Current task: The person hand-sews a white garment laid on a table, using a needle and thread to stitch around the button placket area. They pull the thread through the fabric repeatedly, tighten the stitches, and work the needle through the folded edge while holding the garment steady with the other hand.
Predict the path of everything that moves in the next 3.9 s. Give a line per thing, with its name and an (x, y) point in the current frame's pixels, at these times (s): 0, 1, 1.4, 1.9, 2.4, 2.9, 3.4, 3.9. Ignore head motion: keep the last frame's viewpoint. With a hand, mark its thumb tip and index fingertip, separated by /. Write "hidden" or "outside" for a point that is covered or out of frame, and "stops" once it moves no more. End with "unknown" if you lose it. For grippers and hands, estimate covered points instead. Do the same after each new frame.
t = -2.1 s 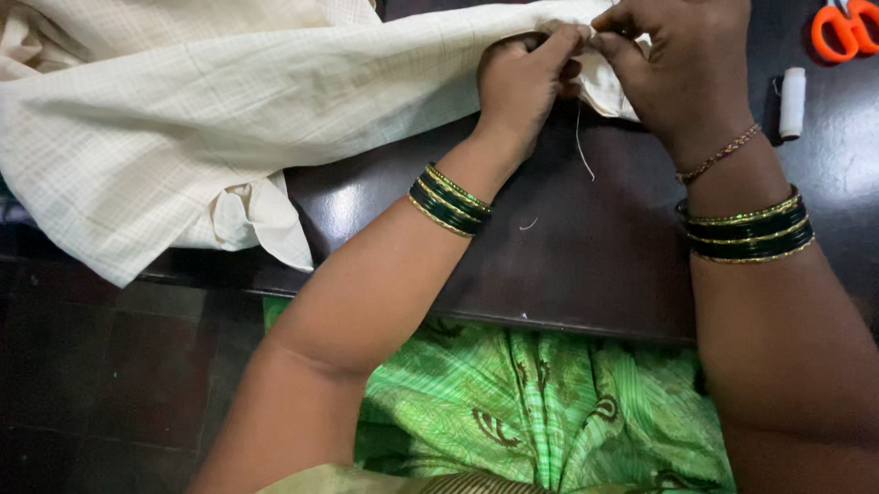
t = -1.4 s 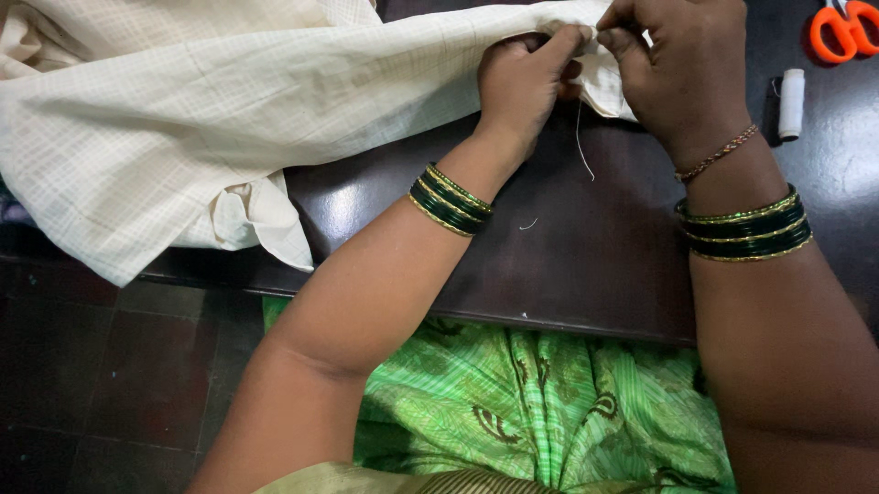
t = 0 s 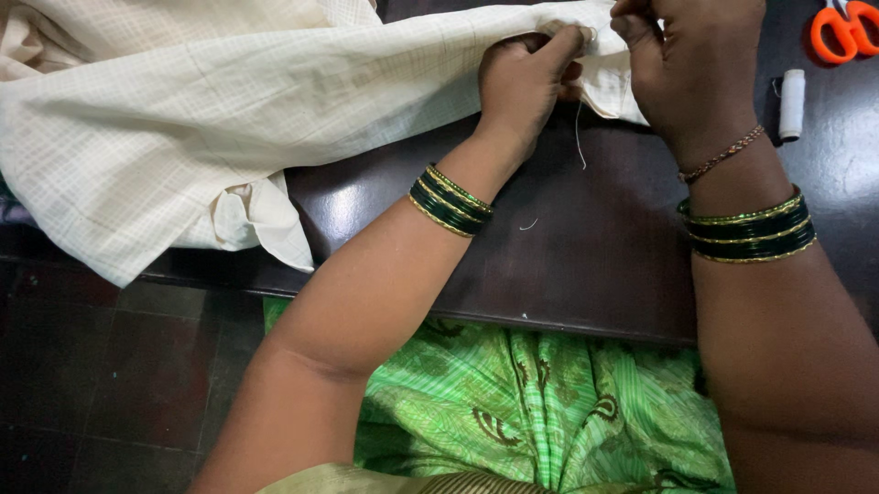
sewing needle with white thread: (613, 18) hidden hidden hidden hidden hidden hidden (593, 32)
right hand: (628, 17)/(627, 22) (642, 16)/(640, 25) (641, 22)/(642, 27) (640, 21)/(636, 24) (647, 29)/(642, 29) (667, 19)/(668, 40) (632, 33)/(615, 23) (611, 41)/(613, 32)

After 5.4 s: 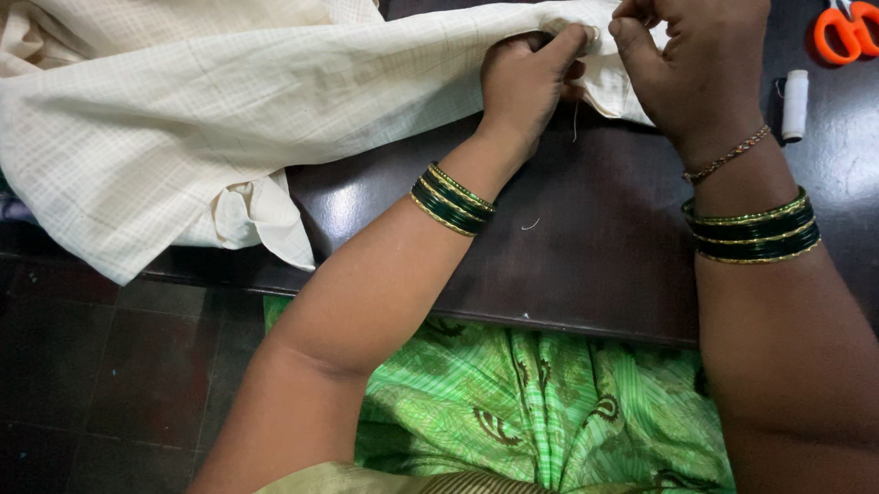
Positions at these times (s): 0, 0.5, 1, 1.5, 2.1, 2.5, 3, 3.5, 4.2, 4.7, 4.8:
sewing needle with white thread: (611, 22) hidden hidden hidden hidden hidden hidden hidden (593, 31) stops
right hand: (632, 29)/(629, 32) (638, 27)/(635, 29) (645, 31)/(642, 33) (654, 16)/(656, 28) (660, 18)/(659, 27) (670, 23)/(662, 28) (679, 45)/(669, 31) (641, 30)/(644, 26) (601, 48)/(608, 32) (603, 38)/(616, 36) (610, 39)/(616, 33)

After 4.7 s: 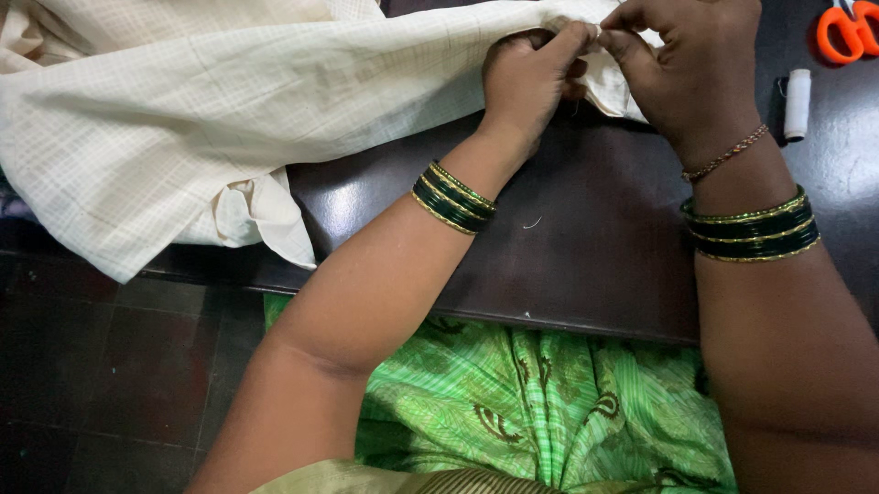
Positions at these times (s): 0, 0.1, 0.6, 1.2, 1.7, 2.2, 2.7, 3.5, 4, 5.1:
sewing needle with white thread: (599, 30) (599, 31) (606, 25) (613, 18) hidden hidden hidden hidden hidden hidden
right hand: (607, 35)/(619, 33) (613, 36)/(619, 30) (624, 33)/(625, 31) (633, 26)/(631, 24) (633, 23)/(633, 23) (640, 21)/(641, 23) (643, 16)/(645, 23) (651, 23)/(645, 22) (669, 27)/(644, 23) (650, 30)/(625, 23)

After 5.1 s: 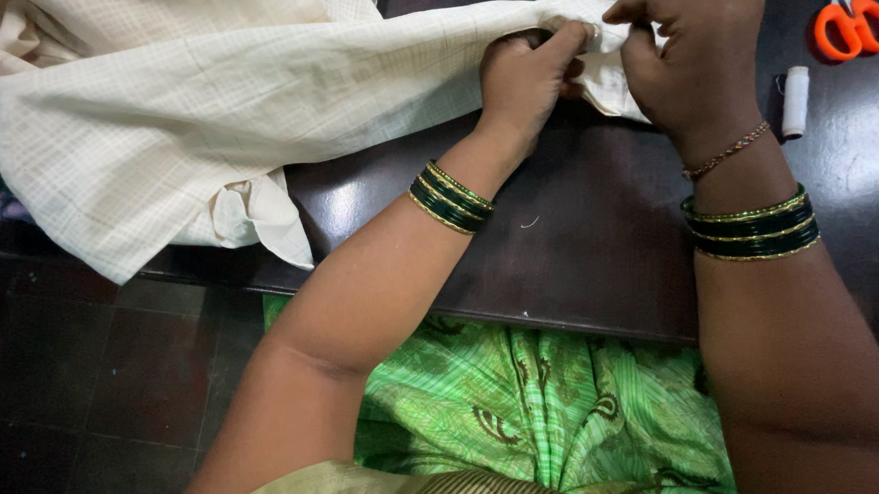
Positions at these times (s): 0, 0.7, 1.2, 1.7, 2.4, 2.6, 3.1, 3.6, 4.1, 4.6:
right hand: (646, 29)/(621, 22) (605, 37)/(615, 32) (621, 28)/(619, 27) (628, 24)/(626, 24) (640, 22)/(642, 25) (641, 11)/(642, 20) (649, 13)/(647, 16) (656, 21)/(649, 24) (677, 3)/(683, 22) (628, 31)/(630, 27)

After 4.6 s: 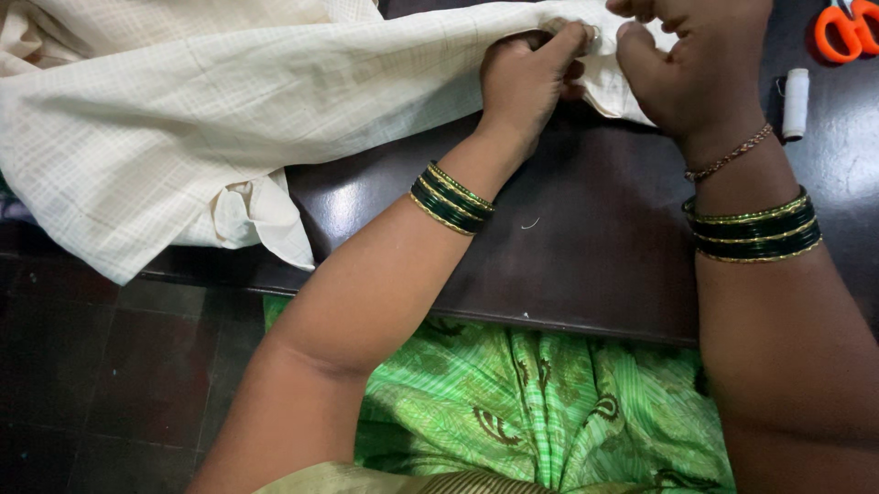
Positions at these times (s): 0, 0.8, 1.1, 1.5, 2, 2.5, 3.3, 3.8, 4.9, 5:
sewing needle with white thread: hidden (593, 30) (597, 32) (599, 29) (605, 24) (602, 28) (603, 27) (612, 19) hidden hidden
right hand: (626, 33)/(629, 29) (603, 42)/(610, 33) (606, 37)/(617, 37) (618, 31)/(618, 33) (627, 23)/(622, 29) (629, 25)/(624, 26) (636, 24)/(626, 24) (637, 23)/(628, 21) outside/(647, 12) (670, 4)/(643, 16)

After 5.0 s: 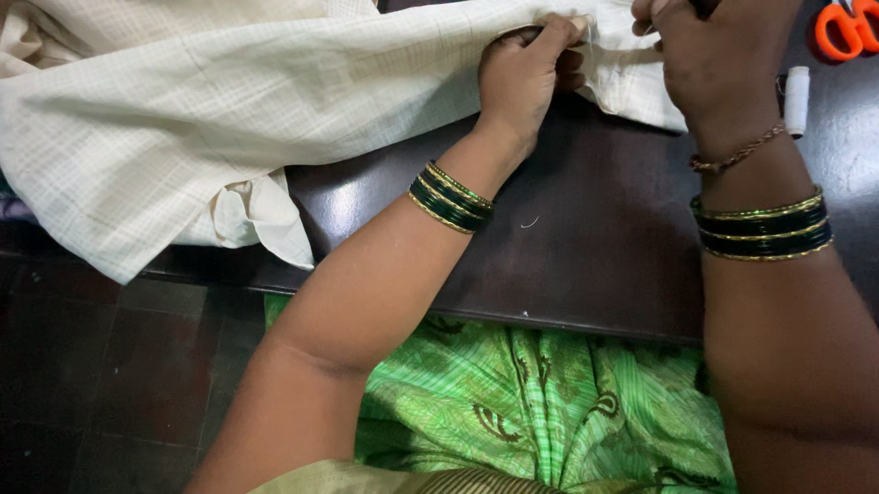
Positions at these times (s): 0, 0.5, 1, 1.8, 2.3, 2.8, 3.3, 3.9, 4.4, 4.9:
sewing needle with white thread: hidden (605, 42) (597, 66) (605, 45) (582, 60) (579, 44) (578, 42) (581, 39) (583, 37) (585, 32)
left hand: (570, 20)/(585, 33) (573, 17)/(582, 38) (575, 16)/(580, 42) (563, 15)/(579, 30) (570, 12)/(580, 31) (568, 11)/(577, 32) (574, 12)/(574, 44) (574, 11)/(577, 40) (574, 15)/(570, 46) (571, 10)/(579, 42)
right hand: outside/(646, 11) (609, 58)/(605, 58) (604, 72)/(599, 73) (608, 53)/(604, 59) (586, 67)/(581, 65) (588, 47)/(583, 44) (589, 49)/(586, 43) (592, 43)/(591, 38) (593, 42)/(592, 39) (593, 33)/(590, 35)

